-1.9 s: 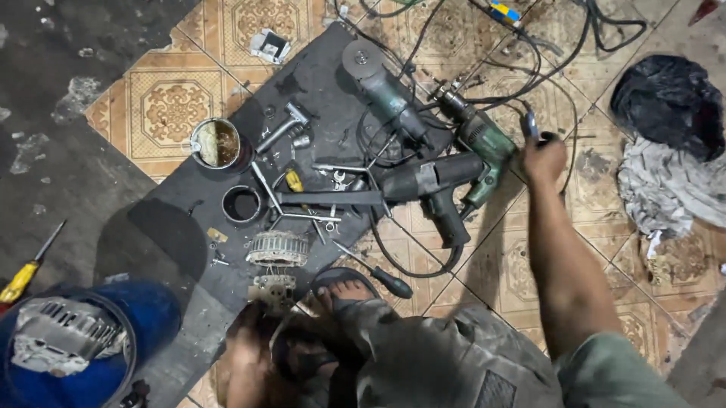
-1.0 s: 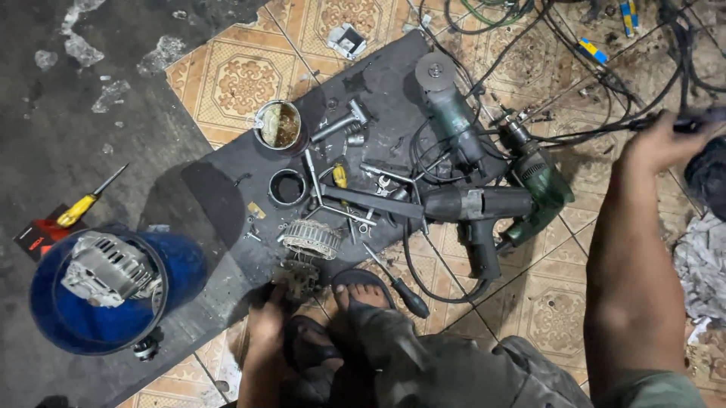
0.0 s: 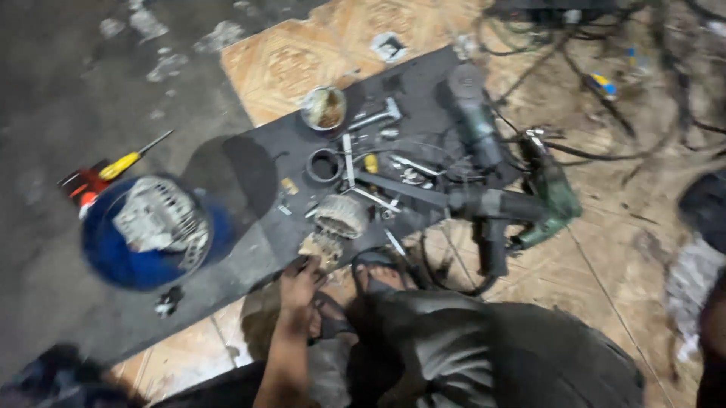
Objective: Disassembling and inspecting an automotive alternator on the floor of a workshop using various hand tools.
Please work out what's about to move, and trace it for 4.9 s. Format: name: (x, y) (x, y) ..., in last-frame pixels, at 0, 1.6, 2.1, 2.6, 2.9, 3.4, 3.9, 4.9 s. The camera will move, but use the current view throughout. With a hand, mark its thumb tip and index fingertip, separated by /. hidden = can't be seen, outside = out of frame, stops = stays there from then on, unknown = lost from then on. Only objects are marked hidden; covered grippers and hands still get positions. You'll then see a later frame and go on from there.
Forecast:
blue-handled soldering iron: hidden hidden hidden hidden (434, 204) (320, 203) (315, 191) (323, 167)
perforated alternator rear housing: (153, 215) (153, 215) (153, 215) (153, 215) (153, 215) (153, 215) (153, 215) (80, 288)
stator ring with attached rectifier: (337, 223) (342, 229) (339, 212) (349, 208) (337, 221) (315, 226) (310, 222) (297, 220)
left hand: (319, 255)/(309, 259) (320, 262)/(325, 270) (321, 246)/(326, 248) (334, 241)/(325, 246) (322, 256)/(318, 261) (310, 263)/(310, 267) (320, 257)/(318, 267) (138, 304)/(57, 281)

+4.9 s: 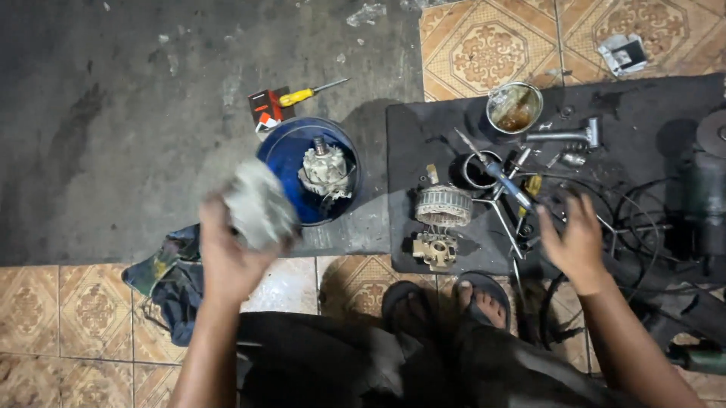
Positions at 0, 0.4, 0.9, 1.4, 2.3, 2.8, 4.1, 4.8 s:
perforated alternator rear housing: (260, 206) (352, 243) stops
alternator front housing with rotor: (324, 171) (324, 171) (324, 171) (328, 166) (373, 268) (437, 237) (437, 240) (441, 252)
stator ring with attached rectifier: (442, 215) (442, 215) (442, 215) (437, 213) (414, 144) (423, 153) stops
claw hammer with black handle: (579, 236) (579, 236) (579, 236) (579, 236) (579, 236) (579, 236) (615, 205) (605, 189)
large chrome socket: hidden hidden hidden hidden hidden hidden (615, 264) (516, 266)
dark grooved alternator pulley: hidden hidden hidden hidden (397, 271) (464, 237) (451, 245) (456, 259)
left hand: (292, 241)/(247, 193) (376, 269)/(365, 228) (329, 165)/(292, 157) (346, 166)/(305, 161) (347, 260)/(358, 266) (420, 229)/(419, 247) (430, 256)/(403, 238) (445, 253)/(419, 247)
right hand: (542, 214)/(565, 201) (535, 233)/(540, 218) (475, 256)/(492, 237) (457, 228)/(462, 188) (432, 143)/(444, 116) (462, 248)/(476, 223) (651, 239)/(666, 231) (517, 279)/(525, 259)

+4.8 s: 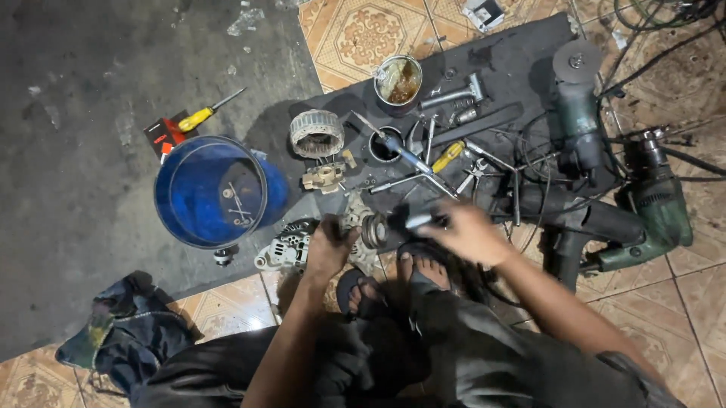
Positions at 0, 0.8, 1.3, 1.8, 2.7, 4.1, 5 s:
black electric impact wrench: (576, 213) (576, 213) (576, 213) (576, 213) (606, 226) (486, 217) (476, 220)
large chrome socket: (420, 221) (388, 228) (387, 234) (391, 230) (396, 221) (394, 224) (397, 228)
dark grooved alternator pulley: (374, 231) (372, 228) (373, 234) (378, 230) (384, 220) (381, 224) (384, 228)
left hand: (360, 229)/(340, 230) (358, 230)/(342, 223) (358, 250)/(344, 218) (353, 252)/(342, 215) (364, 248)/(350, 200) stops
right hand: (424, 232)/(428, 212) (388, 239)/(391, 220) (388, 246)/(399, 226) (388, 238)/(398, 220) (592, 237)/(576, 244) (491, 256)/(494, 247) (480, 264)/(482, 260)

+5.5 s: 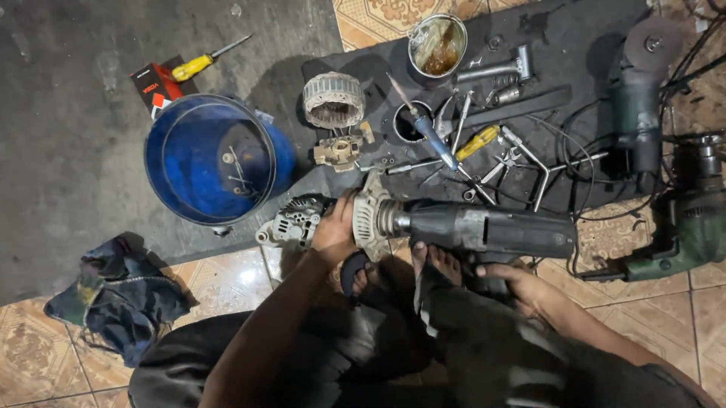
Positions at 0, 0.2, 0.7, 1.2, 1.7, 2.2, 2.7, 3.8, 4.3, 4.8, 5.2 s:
black electric impact wrench: (490, 231) (489, 236) (529, 226) (547, 242) (540, 240) (540, 242) (537, 242) (540, 250) stops
claw hammer with black handle: (501, 112) (501, 112) (501, 112) (501, 112) (501, 112) (501, 112) (501, 112) (501, 112) (501, 112) (501, 112) (475, 113)
large chrome socket: (402, 219) (401, 222) (433, 206) (467, 203) (457, 197) (455, 199) stops
dark grooved alternator pulley: (388, 218) (386, 220) (389, 209) (387, 206) (385, 208) (385, 208) (385, 208) (382, 215) (381, 207) (380, 198) (388, 197)
left hand: (360, 235)/(356, 190) (361, 234)/(355, 190) (361, 229)/(353, 184) (359, 224)/(352, 179) (380, 260)/(343, 242) (382, 253)/(363, 247) (253, 196)/(228, 199) (360, 223)/(354, 182) (361, 221)/(367, 189) (364, 233)/(346, 187) (370, 227)/(350, 187)
right hand: (485, 275)/(483, 264) (486, 277)/(487, 262) (523, 270)/(515, 262) (527, 267)/(528, 265) (519, 253)/(532, 268) (511, 258)/(531, 271) (524, 274)/(537, 275) (385, 235)/(389, 199) (400, 231)/(404, 219) (431, 181)/(433, 153) (475, 130)/(484, 114)

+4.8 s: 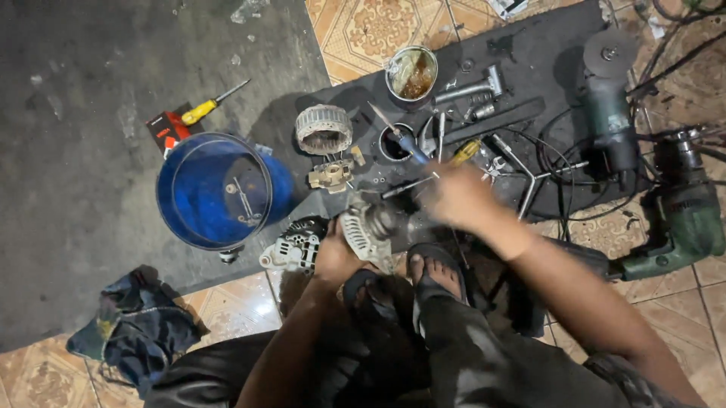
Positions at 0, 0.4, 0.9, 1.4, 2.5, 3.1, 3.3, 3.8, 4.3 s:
alternator front housing with rotor: (363, 232) (371, 231) (374, 231) (375, 228) (379, 226) (378, 223) (376, 225) stops
claw hammer with black handle: (481, 126) (460, 134) (519, 146) (443, 225) (431, 220) (451, 218) (446, 221) (434, 211) (447, 197)
dark grooved alternator pulley: (380, 221) (389, 220) (390, 219) (391, 219) (394, 214) (394, 211) (393, 215) (390, 212) (387, 210)
right hand: (423, 200)/(423, 174) (463, 150)/(470, 134) (508, 171)/(522, 146) (444, 237)/(450, 228) (436, 231)/(442, 221) (447, 237)/(453, 227) (449, 234)/(455, 222) (433, 224)/(434, 227) (444, 221)/(445, 219)

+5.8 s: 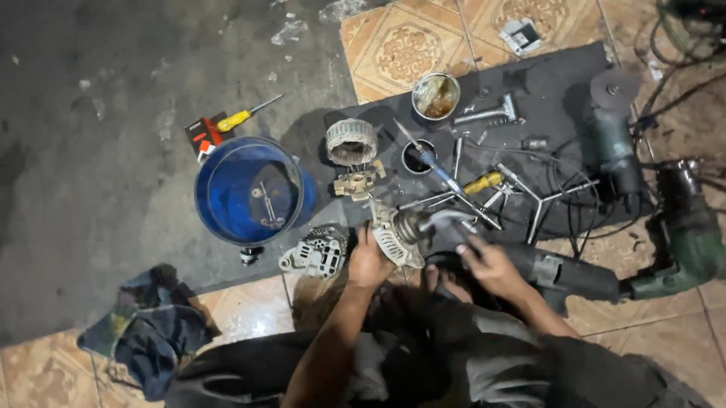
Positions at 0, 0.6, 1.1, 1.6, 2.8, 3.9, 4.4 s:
alternator front housing with rotor: (391, 235) (391, 235) (388, 233) (394, 236) (403, 250) (367, 227) (367, 227)
claw hammer with black handle: (458, 233) (442, 224) (448, 216) (457, 251) (478, 307) hidden hidden
dark grooved alternator pulley: (408, 226) (404, 223) (404, 223) (415, 229) hidden (397, 244) (431, 260)
round metal spacer washer: hidden hidden hidden hidden hidden (382, 246) (256, 211)
left hand: (396, 263)/(371, 223) (394, 260)/(369, 222) (394, 262)/(370, 222) (394, 266)/(377, 222) (385, 256)/(395, 230) (418, 271)/(386, 230) (256, 225)/(240, 214)
right hand: (459, 255)/(459, 250) (442, 236)/(443, 230) (445, 232)/(449, 227) (450, 267)/(458, 240) (422, 267)/(433, 261) (392, 276)/(383, 226) (426, 270)/(426, 251)

